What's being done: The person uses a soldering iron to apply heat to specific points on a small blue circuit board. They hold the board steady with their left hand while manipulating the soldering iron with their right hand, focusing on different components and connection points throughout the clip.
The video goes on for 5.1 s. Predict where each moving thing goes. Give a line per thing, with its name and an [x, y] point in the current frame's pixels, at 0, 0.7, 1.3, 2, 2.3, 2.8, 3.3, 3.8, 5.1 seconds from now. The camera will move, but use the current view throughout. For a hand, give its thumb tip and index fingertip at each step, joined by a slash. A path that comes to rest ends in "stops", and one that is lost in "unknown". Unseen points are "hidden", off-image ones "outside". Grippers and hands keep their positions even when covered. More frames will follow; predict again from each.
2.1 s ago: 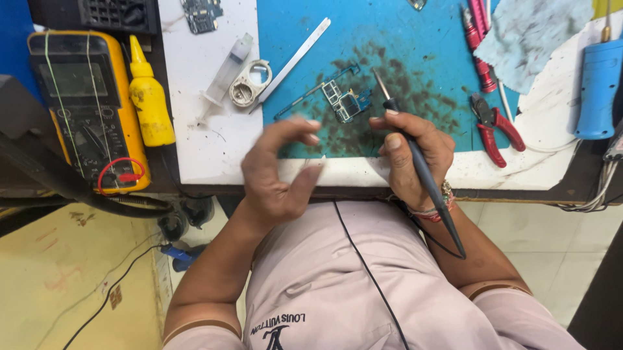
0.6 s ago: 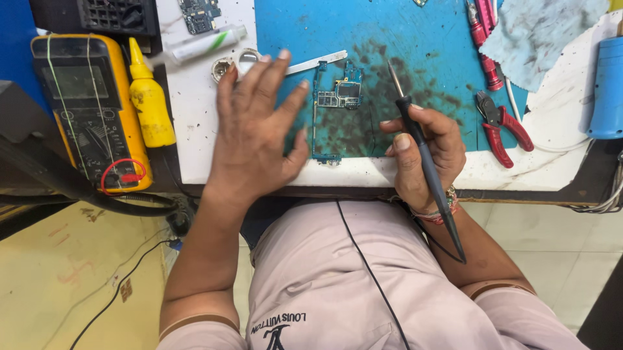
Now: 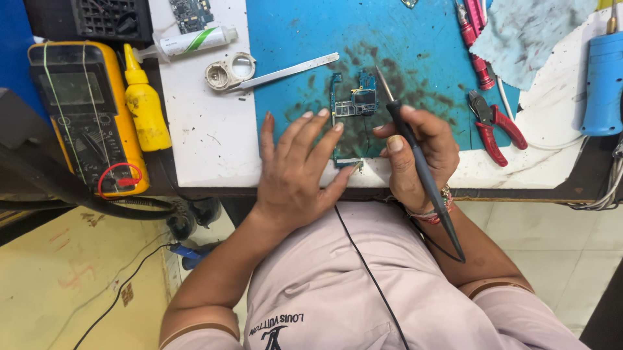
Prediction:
dark grey soldering iron: [420, 159] [422, 166] [419, 175] [419, 175] [420, 176] [418, 179] [418, 183] [417, 183] [413, 171]
small blue circuit board: [351, 106] [359, 104] [364, 105] [362, 102] [365, 102] [367, 102] [367, 103] [368, 103] [336, 108]
left hand: [348, 167]/[335, 124] [338, 134]/[348, 79] [333, 136]/[342, 94] [331, 131]/[336, 118] [334, 128]/[338, 115] [335, 127]/[339, 115] [337, 126]/[338, 116] [337, 127]/[338, 116] [327, 136]/[316, 105]
right hand: [397, 137]/[410, 110] [392, 133]/[405, 121] [383, 140]/[392, 137] [381, 145]/[392, 144] [380, 146]/[389, 144] [377, 147]/[388, 145] [375, 147]/[386, 144] [374, 147]/[385, 145] [375, 135]/[383, 123]

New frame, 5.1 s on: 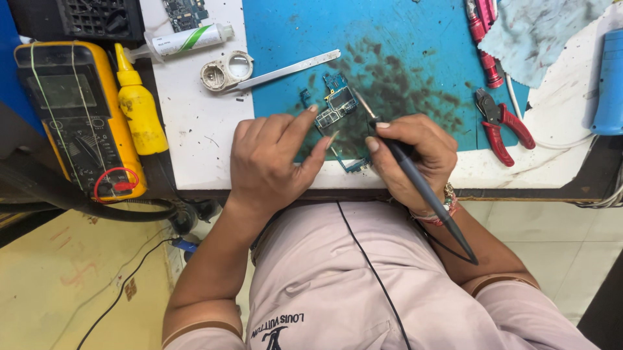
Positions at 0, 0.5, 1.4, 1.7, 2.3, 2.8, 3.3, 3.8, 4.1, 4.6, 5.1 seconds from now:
dark grey soldering iron: [414, 174] [398, 177] [392, 178] [392, 178] [391, 179] [391, 180] [391, 182] [390, 181] [390, 182] [389, 182] [399, 167]
left hand: [326, 140]/[314, 110] [321, 148]/[311, 122] [321, 146]/[311, 120] unknown
right hand: [374, 138]/[383, 126] [351, 146]/[361, 141] [345, 148]/[356, 141] [345, 147]/[355, 141] [345, 148]/[355, 141] [345, 147]/[355, 141] [346, 149]/[356, 144] [345, 149]/[354, 144] [345, 148]/[354, 143] [345, 148]/[353, 141] [351, 144]/[362, 128]

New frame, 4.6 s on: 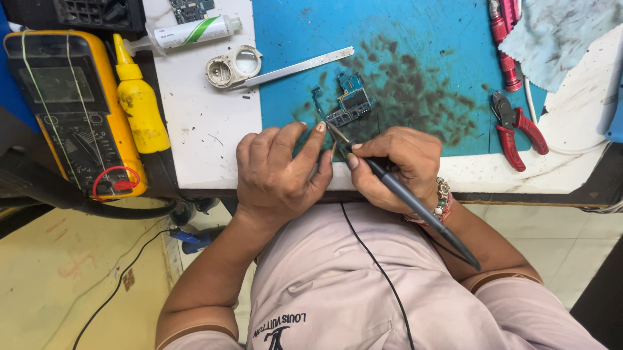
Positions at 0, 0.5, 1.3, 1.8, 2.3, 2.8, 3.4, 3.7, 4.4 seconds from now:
dark grey soldering iron: [400, 192] [411, 178] [403, 188] stops
right hand: [354, 155]/[363, 149] [361, 153]/[373, 135] [356, 152]/[363, 147] stops

